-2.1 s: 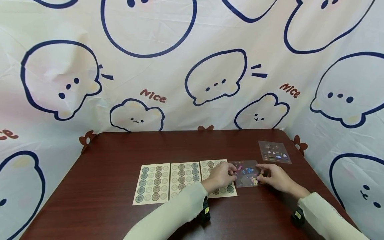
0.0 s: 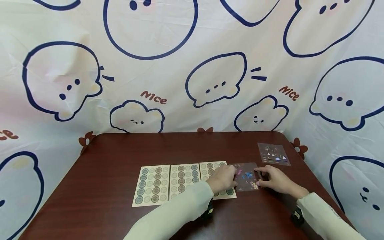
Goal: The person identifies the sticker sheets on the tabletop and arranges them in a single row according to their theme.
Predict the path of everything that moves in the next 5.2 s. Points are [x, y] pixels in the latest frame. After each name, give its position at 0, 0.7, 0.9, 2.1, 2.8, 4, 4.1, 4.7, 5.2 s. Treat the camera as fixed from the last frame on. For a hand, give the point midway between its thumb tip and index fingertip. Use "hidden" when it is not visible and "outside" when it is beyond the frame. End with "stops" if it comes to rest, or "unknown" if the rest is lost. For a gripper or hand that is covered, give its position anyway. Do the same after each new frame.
clear sticker sheet with small silver triangular designs: [274, 154] [274, 154] [274, 154] [273, 153] [270, 153] [247, 149] [245, 148] [240, 148] [231, 148]
left hand: [231, 183] [231, 184] [231, 183] [236, 171] [229, 166] [207, 155] stops
right hand: [251, 177] [251, 177] [251, 176] [277, 159] [275, 159] [253, 154] [251, 153] [245, 152] [236, 152]

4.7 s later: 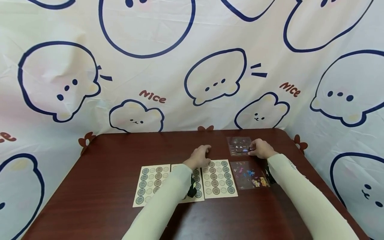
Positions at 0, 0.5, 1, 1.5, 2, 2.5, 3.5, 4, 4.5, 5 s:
clear sticker sheet with small silver triangular designs: [241, 146] [231, 146] [219, 147] [217, 147] [211, 148] [211, 147] [211, 147] [211, 146] stops
left hand: [207, 153] [207, 152] [207, 150] [205, 150] [199, 150] [198, 149] [199, 149] [200, 150] [198, 149] [196, 147]
right hand: [246, 150] [236, 150] [225, 151] [221, 148] [216, 149] [215, 147] [215, 148] [215, 147] [214, 145] [213, 141]

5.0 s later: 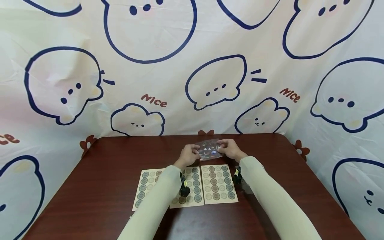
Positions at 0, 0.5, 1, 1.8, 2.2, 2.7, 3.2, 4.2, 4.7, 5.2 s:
clear sticker sheet with small silver triangular designs: [209, 149] [212, 150] [214, 151] [214, 153] [215, 154] [217, 157] [221, 160] [233, 165] [240, 166] [247, 168]
left hand: [196, 151] [200, 152] [202, 152] [200, 153] [202, 156] [205, 160] [209, 163] [221, 166] [227, 169] [235, 170]
right hand: [213, 145] [217, 147] [220, 148] [220, 151] [222, 153] [225, 156] [229, 159] [241, 162] [247, 164] [254, 166]

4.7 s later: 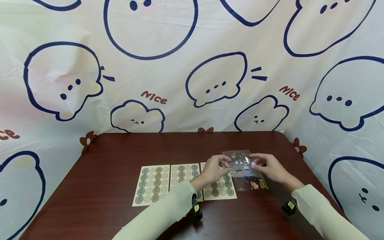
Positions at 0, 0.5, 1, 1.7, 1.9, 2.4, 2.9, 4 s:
clear sticker sheet with small silver triangular designs: [239, 163] [246, 165] [250, 168] [256, 169] [258, 170] [260, 172] [263, 172] [269, 175]
left hand: [226, 166] [234, 167] [238, 171] [245, 172] [246, 173] [248, 175] [252, 175] [257, 177]
right hand: [246, 161] [253, 163] [258, 165] [264, 166] [266, 168] [268, 170] [271, 170] [278, 172]

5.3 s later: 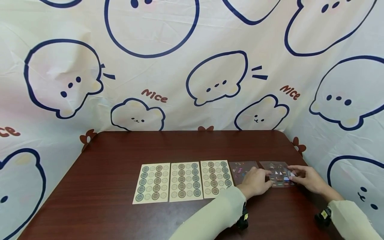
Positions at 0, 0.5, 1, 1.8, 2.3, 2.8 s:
left hand: [269, 177] [268, 182] [268, 185] [268, 186] [268, 185] [266, 183]

